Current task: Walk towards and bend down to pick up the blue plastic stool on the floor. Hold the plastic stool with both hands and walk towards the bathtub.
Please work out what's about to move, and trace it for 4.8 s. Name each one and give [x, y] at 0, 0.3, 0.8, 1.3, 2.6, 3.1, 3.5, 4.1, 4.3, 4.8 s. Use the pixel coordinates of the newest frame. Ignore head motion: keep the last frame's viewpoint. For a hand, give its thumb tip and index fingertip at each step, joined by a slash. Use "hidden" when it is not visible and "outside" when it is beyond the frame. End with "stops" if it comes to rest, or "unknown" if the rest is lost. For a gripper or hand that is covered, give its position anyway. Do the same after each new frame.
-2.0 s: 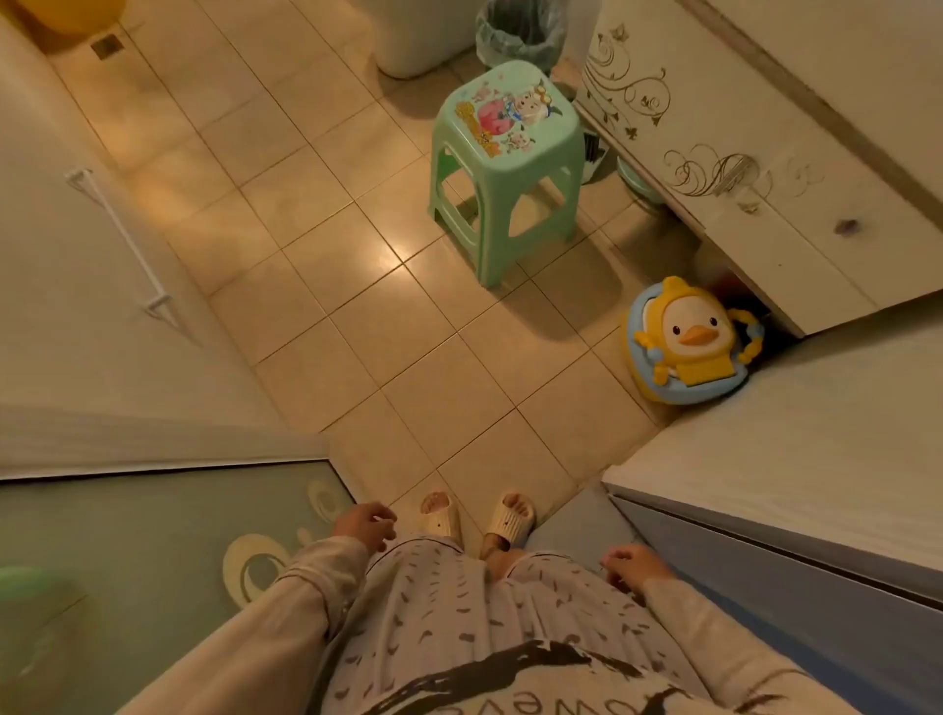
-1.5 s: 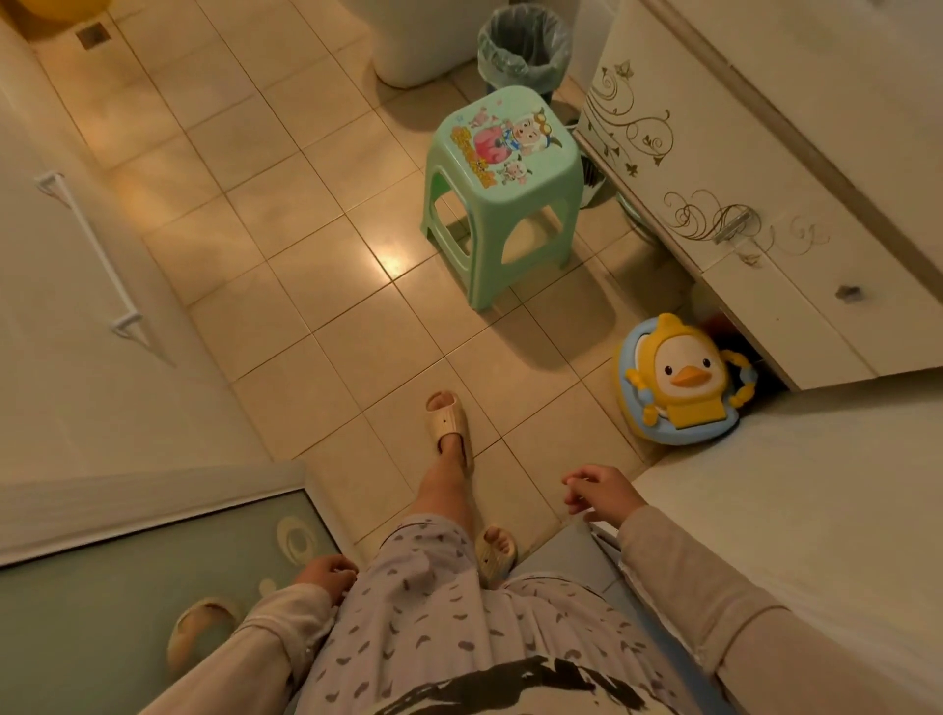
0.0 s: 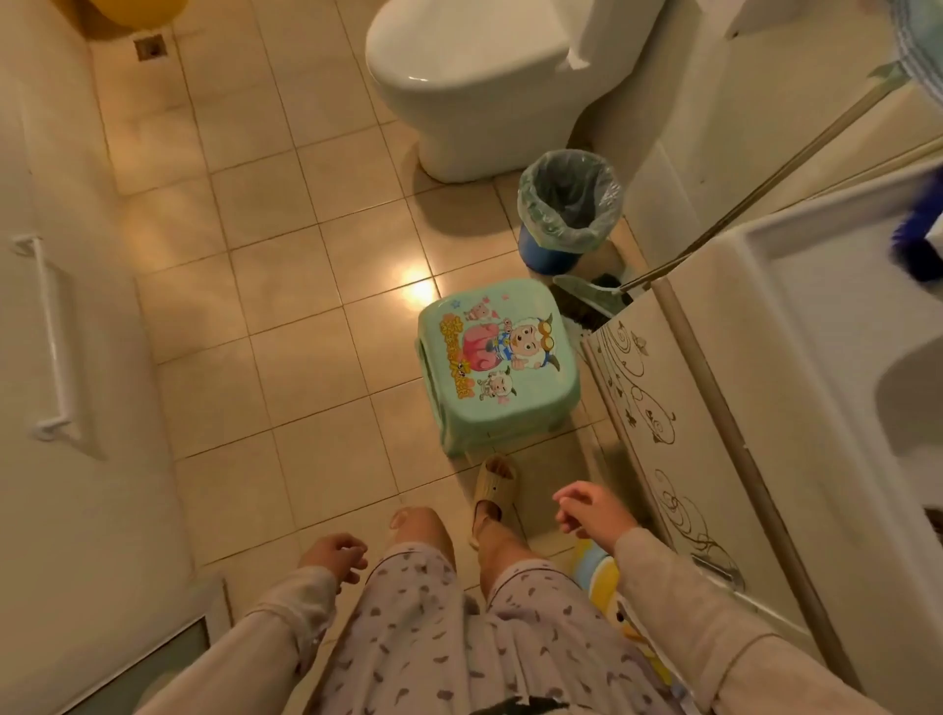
blue-green plastic stool with cartoon print: [501, 349] [501, 349] [501, 349] [498, 346] [280, 284] [145, 191] [117, 104] outside outside outside
left hand: [357, 552]/[365, 555] [392, 476]/[401, 478] [423, 367]/[417, 381] [425, 342]/[446, 354] [184, 307]/[191, 314] [60, 207]/[84, 234] [34, 114]/[56, 142] outside outside outside
right hand: [564, 501]/[551, 501] [574, 456]/[563, 458] [553, 316]/[554, 322] [552, 307]/[537, 327] [359, 229]/[374, 238] [210, 140]/[242, 164] [185, 62]/[223, 95] outside outside outside

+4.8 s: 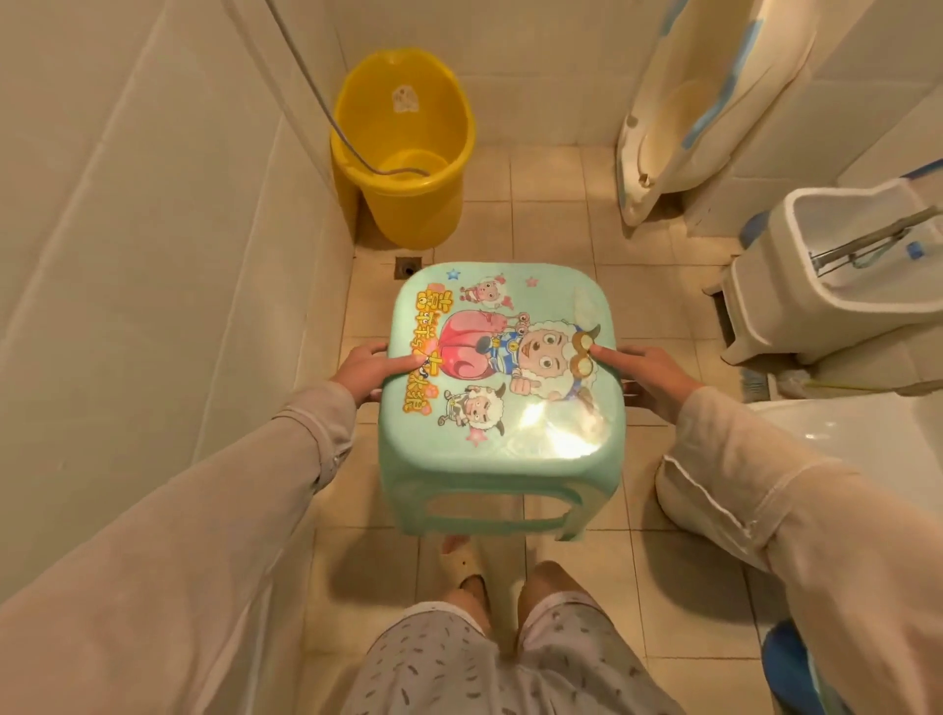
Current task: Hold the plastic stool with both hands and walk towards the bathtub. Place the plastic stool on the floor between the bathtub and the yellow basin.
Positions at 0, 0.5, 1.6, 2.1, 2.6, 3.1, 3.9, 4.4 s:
blue-green plastic stool with cartoon print: [504, 366] [529, 256] [581, 58] [602, 10] outside outside [593, 53] [593, 84]
left hand: [425, 362]/[411, 351] [464, 245]/[440, 240] [531, 34]/[522, 51] outside/[543, 1] outside outside [562, 34]/[552, 48] [562, 74]/[551, 85]
right hand: [584, 353]/[587, 362] [599, 245]/[604, 261] [637, 38]/[636, 66] outside/[660, 18] outside outside [627, 42]/[631, 57] [625, 72]/[629, 82]

